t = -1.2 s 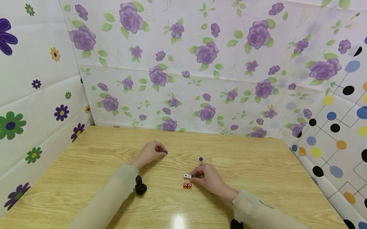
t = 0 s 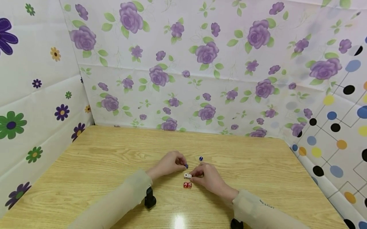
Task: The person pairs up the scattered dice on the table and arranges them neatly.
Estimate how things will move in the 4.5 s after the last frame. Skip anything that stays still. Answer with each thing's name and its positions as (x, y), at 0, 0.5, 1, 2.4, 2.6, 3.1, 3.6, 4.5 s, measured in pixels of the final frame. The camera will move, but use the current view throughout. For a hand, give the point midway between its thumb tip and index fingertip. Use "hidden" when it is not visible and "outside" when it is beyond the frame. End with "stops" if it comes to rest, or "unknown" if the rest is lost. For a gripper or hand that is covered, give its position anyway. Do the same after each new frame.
small blue die: (201, 158) (201, 158) (201, 158) (201, 158) (201, 158) (201, 159) (199, 160) (191, 169)
right hand: (188, 176) (188, 176) (188, 176) (192, 165) (197, 157) (198, 158) (196, 160) (189, 168)

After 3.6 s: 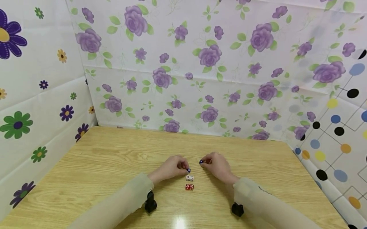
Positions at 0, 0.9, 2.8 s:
small blue die: (201, 162) (193, 170) hidden
right hand: (198, 162) (191, 170) unknown

